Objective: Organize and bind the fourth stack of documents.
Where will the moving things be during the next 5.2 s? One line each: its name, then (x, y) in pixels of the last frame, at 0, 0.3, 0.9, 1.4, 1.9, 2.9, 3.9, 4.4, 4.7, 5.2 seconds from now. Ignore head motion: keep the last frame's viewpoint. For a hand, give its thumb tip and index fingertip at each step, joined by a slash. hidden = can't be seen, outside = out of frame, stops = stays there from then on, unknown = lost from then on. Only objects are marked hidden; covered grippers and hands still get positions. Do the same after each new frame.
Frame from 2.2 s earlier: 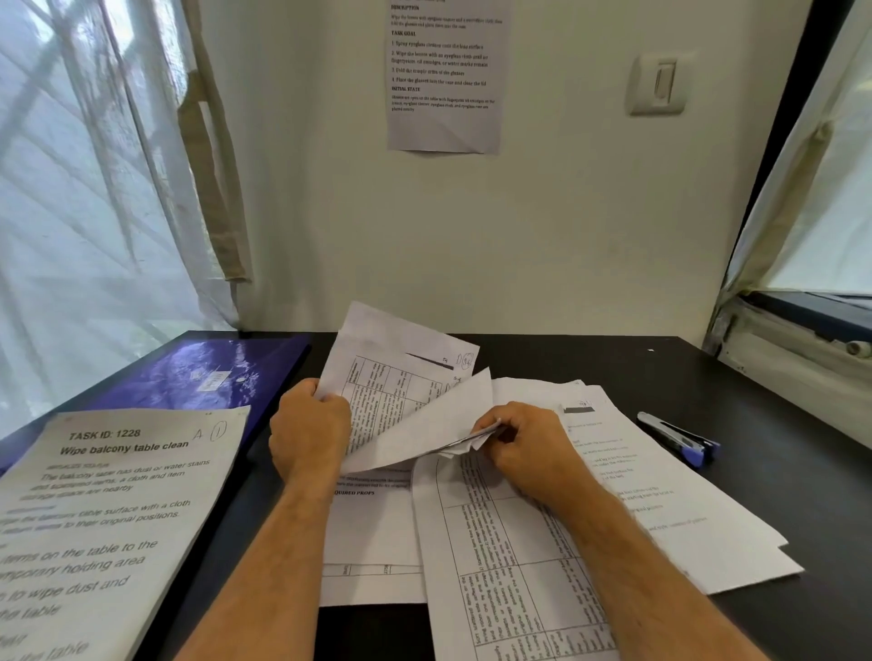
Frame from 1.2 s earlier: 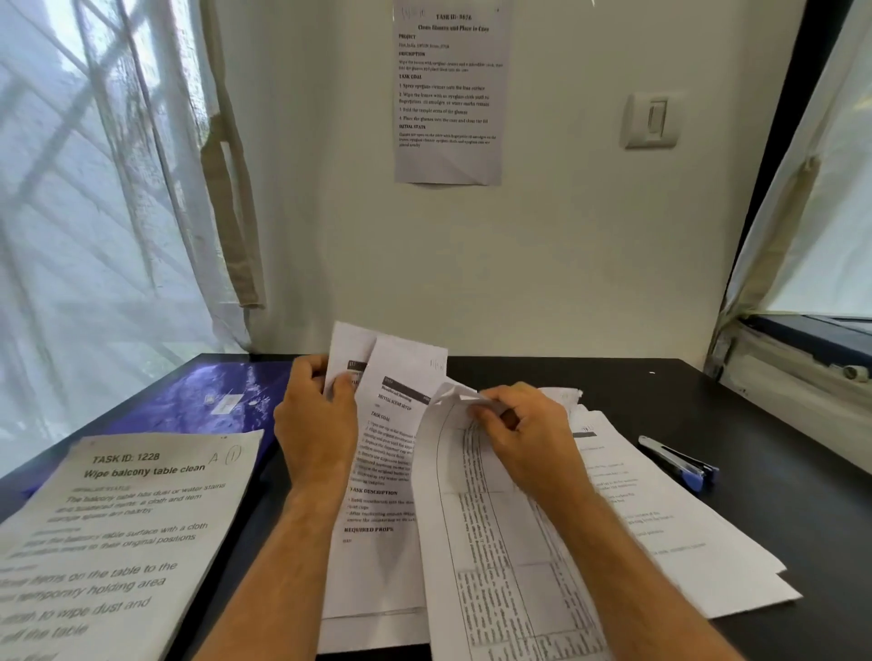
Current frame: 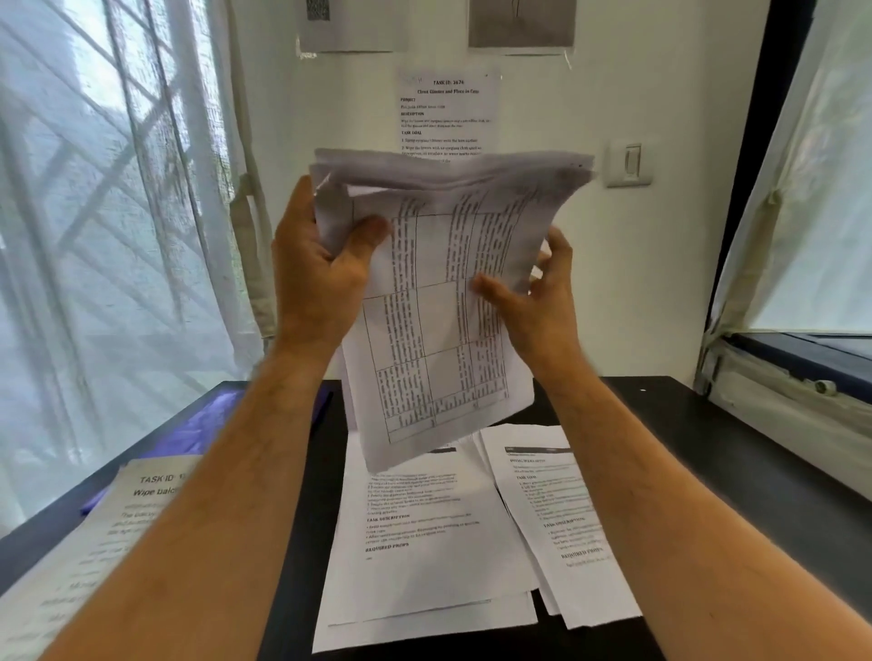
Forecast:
paper stack with printed table: (439, 311) (445, 339) (442, 404) (445, 406) (507, 514) (502, 580) (505, 570) (509, 556) (567, 532) (565, 545)
printed white sheet: (559, 518) (559, 518) (559, 518) (559, 518) (559, 518) (559, 518) (559, 518) (559, 518) (559, 518) (666, 511)
printed sheet with dark header: (425, 525) (425, 525) (425, 525) (425, 525) (425, 525) (425, 525) (414, 507) (400, 503) (410, 509) (420, 497)
left hand: (377, 211)/(348, 174) (399, 298)/(385, 286) (408, 402)/(406, 387) (409, 410)/(408, 392) (457, 462)/(455, 447) (432, 439)/(439, 458) (424, 488)/(362, 455) (468, 472)/(457, 440) (486, 502)/(470, 471) (502, 437)/(485, 423)
right hand: (474, 273)/(524, 230) (506, 301)/(508, 295) (476, 416)/(484, 405) (470, 422)/(478, 407) (540, 509)/(537, 488) (507, 471)/(504, 470) (513, 451)/(507, 450) (526, 431)/(517, 432) (560, 407)/(552, 413) (579, 443)/(562, 439)

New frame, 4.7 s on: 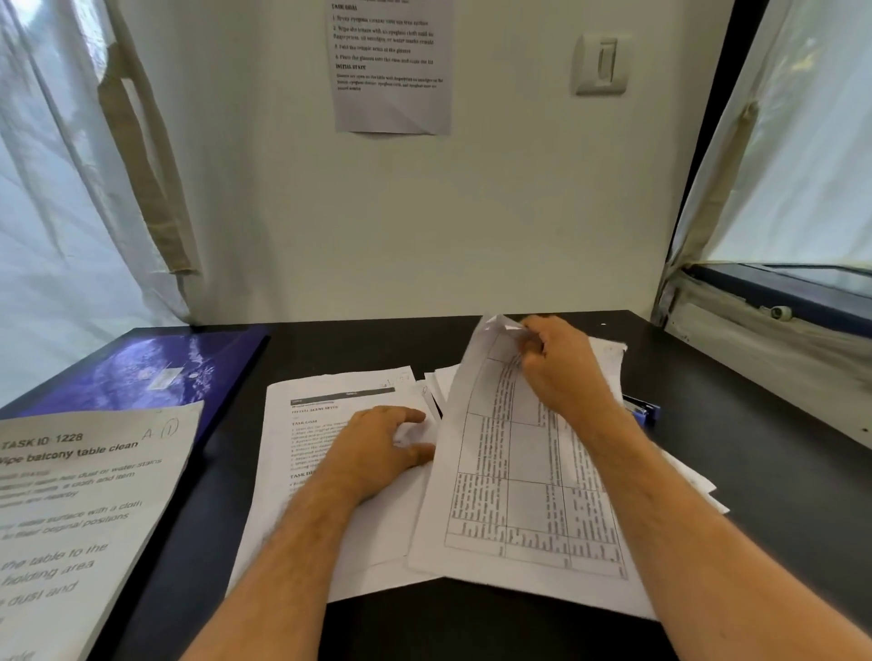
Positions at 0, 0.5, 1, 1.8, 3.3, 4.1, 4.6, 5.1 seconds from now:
paper stack with printed table: (529, 470) (525, 483) (530, 494) (531, 492) (510, 361) (404, 269) (416, 356) (395, 324)
printed white sheet: (668, 470) (648, 453) (639, 450) (496, 386) (454, 214) hidden hidden hidden
printed sheet with dark header: (327, 463) (343, 447) stops
left hand: (441, 444)/(423, 412) (459, 374)/(440, 360) (473, 384)/(445, 355) (467, 403)/(419, 357) (411, 199)/(432, 206) (316, 151)/(304, 123) (344, 249)/(341, 248) (347, 313)/(332, 299)
right hand: (523, 338)/(513, 344) (541, 376)/(524, 373) (535, 391)/(523, 366) (523, 395)/(520, 386) (514, 226)/(505, 218) (433, 147)/(498, 45) (480, 265)/(477, 265) (448, 327)/(448, 319)

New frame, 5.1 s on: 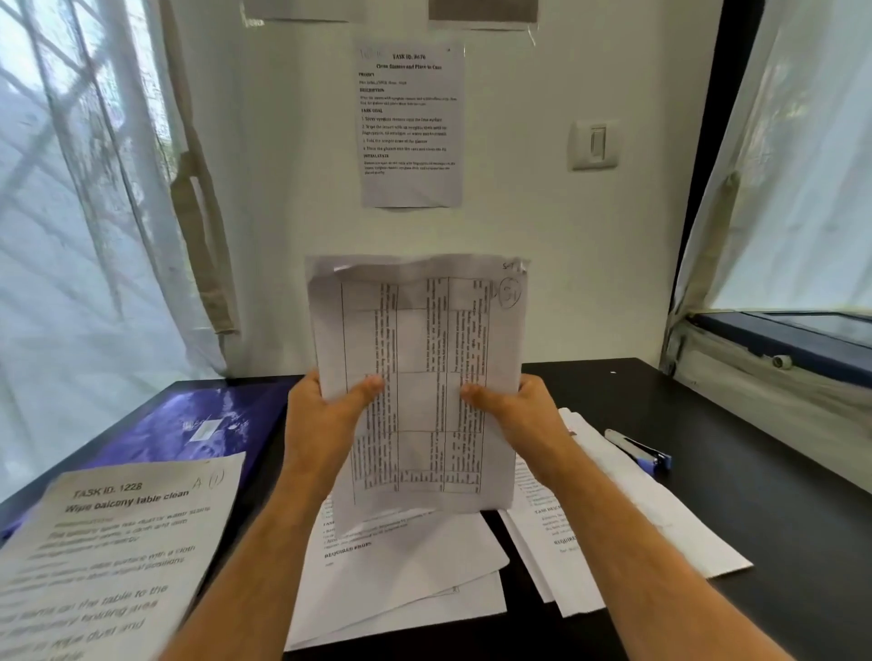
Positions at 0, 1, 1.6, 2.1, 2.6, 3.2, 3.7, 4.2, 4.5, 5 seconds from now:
paper stack with printed table: (420, 384) (480, 432) (546, 534) (508, 546) (495, 556) (483, 550) (468, 544) (462, 545) (443, 489) (384, 337)
printed sheet with dark header: (388, 552) (388, 552) (388, 552) (376, 515) (377, 506) (367, 495) (359, 490) (350, 488) (333, 458) hidden
left hand: (379, 375)/(367, 364) (430, 403)/(435, 393) (499, 450)/(501, 449) (380, 461)/(338, 436) (339, 450)/(346, 450) (352, 418)/(349, 426) (338, 412)/(327, 404) (350, 404)/(342, 421) (315, 340)/(313, 329) (331, 217)/(357, 232)
right hand: (465, 386)/(466, 378) (527, 439)/(519, 421) (531, 424)/(533, 363) (508, 427)/(493, 426) (478, 441)/(462, 440) (452, 430)/(448, 425) (436, 423)/(432, 417) (433, 430)/(428, 422) (422, 367)/(419, 357) (398, 226)/(409, 218)

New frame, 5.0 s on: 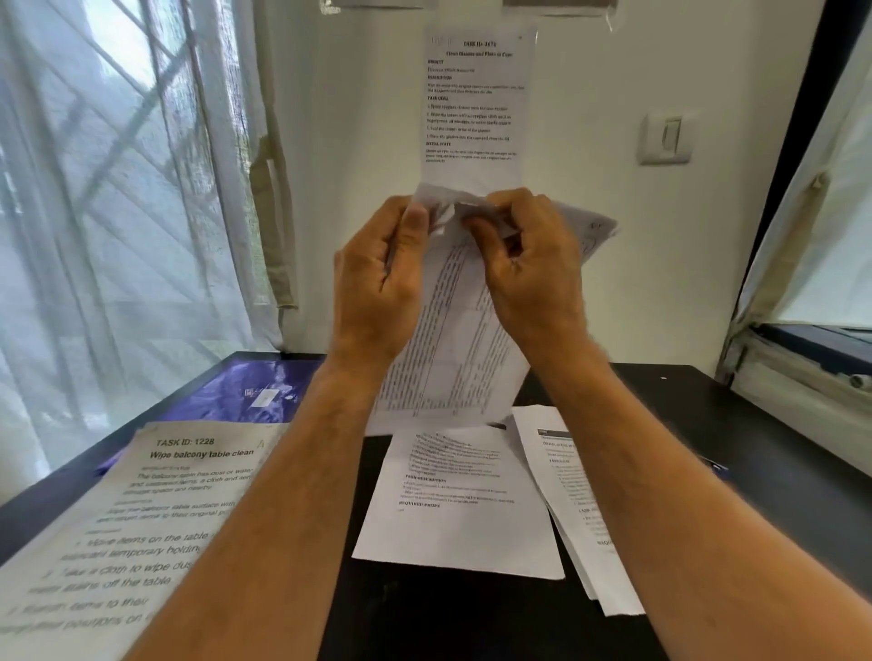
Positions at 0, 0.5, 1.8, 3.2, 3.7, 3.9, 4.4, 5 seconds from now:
paper stack with printed table: (456, 320) (533, 404) (615, 544) (608, 545) (618, 535) (624, 530) (616, 507) (529, 323)
printed sheet with dark header: (579, 504) (579, 504) (567, 440) (584, 403) (558, 409) (546, 424) (542, 410) hidden
left hand: (421, 201)/(444, 217) (479, 293)/(471, 274) (532, 429)/(511, 409) (531, 393)/(549, 414) (507, 389)/(515, 398) (486, 389)/(493, 389) (488, 359)/(493, 359) (488, 214)/(506, 225)
right hand: (477, 214)/(486, 207) (505, 235)/(503, 230) (633, 418)/(625, 426) (589, 433)/(591, 376) (608, 424)/(602, 413) (624, 422)/(616, 416) (606, 383)/(601, 373) (531, 214)/(538, 214)

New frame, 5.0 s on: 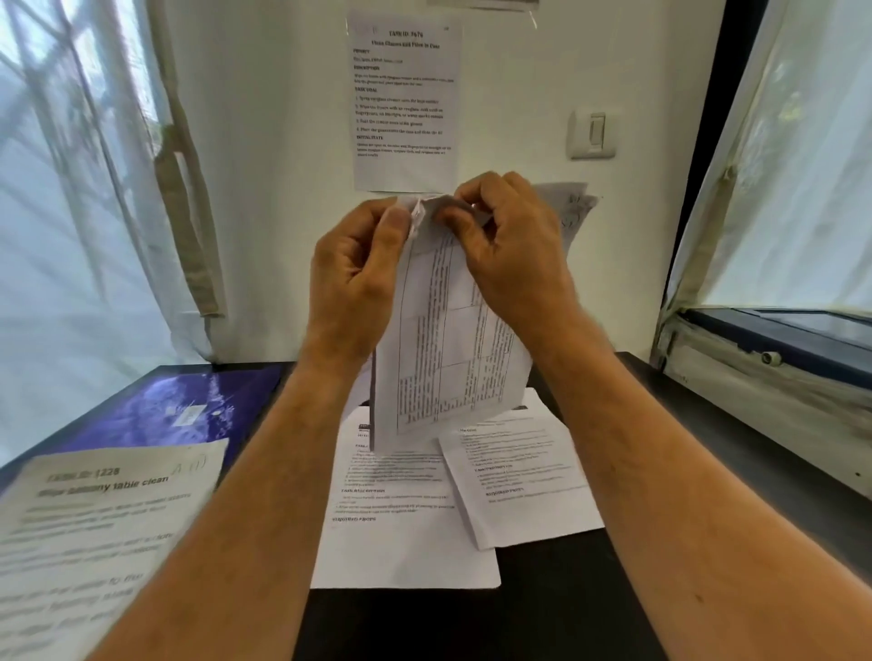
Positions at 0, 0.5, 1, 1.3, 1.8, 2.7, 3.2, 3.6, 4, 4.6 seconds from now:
paper stack with printed table: (452, 320) (454, 372) (468, 470) (482, 531) (505, 532) (488, 536) (485, 543) (484, 535) (452, 499) (405, 465)
printed sheet with dark header: (402, 504) (402, 504) (402, 504) (402, 504) (402, 504) (373, 503) (376, 463) (387, 436) (369, 439) hidden
left hand: (398, 205)/(420, 217) (404, 271)/(408, 257) (413, 407)/(418, 376) (397, 394)/(449, 424) (463, 451)/(451, 449) (392, 460)/(321, 418) (343, 399)/(342, 416) (330, 375)/(345, 378) (349, 384)/(368, 398) (358, 401)/(357, 394)
right hand: (448, 206)/(458, 206) (421, 224)/(438, 210) (440, 326)/(439, 329) (480, 407)/(478, 413) (540, 416)/(534, 423) (474, 427)/(480, 418) (465, 418)/(462, 414) (465, 417)/(463, 419) (446, 380)/(442, 377) (416, 384)/(428, 340)

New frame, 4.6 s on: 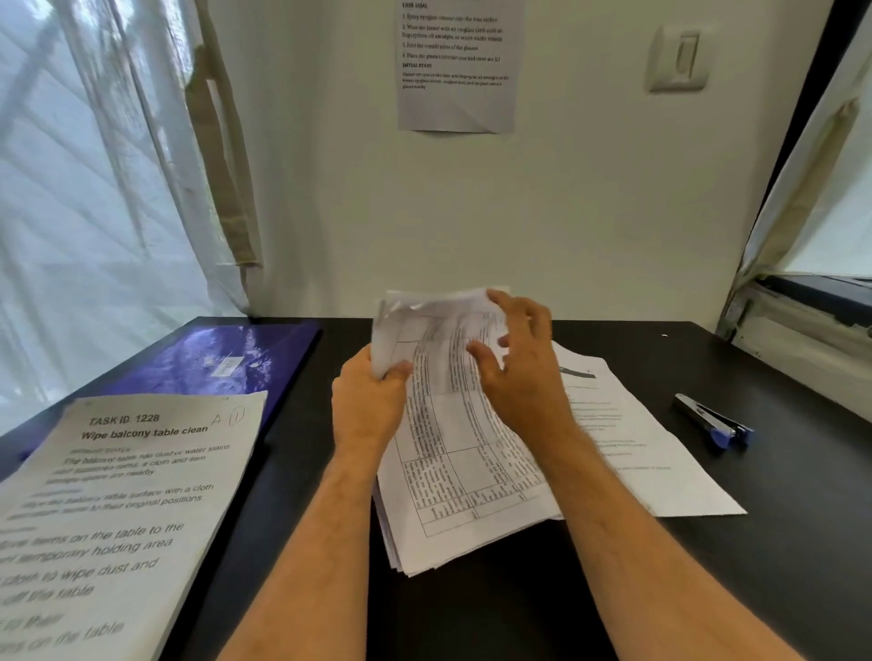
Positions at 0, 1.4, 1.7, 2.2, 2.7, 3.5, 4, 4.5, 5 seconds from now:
paper stack with printed table: (456, 429) (439, 444) (458, 406) (456, 290) (456, 301) (472, 329) (545, 381) (515, 397) (512, 408)
printed white sheet: (627, 443) (627, 443) (627, 443) (627, 443) (627, 443) (627, 443) (592, 487) (489, 498) (483, 504)
left hand: (406, 358)/(403, 351) (380, 385)/(387, 378) (405, 380)/(417, 377) (410, 306)/(395, 285) (413, 316)/(370, 297) (414, 329)/(426, 329) (492, 436)/(512, 430) (447, 435)/(425, 398) (434, 389)/(442, 400)
right hand: (471, 342)/(487, 293) (518, 366)/(496, 376) (518, 381)/(509, 359) (508, 331)/(503, 314) (504, 331)/(508, 314) (514, 354)/(518, 337) (574, 405)/(576, 395) (555, 416)/(551, 407) (545, 429)/(541, 418)

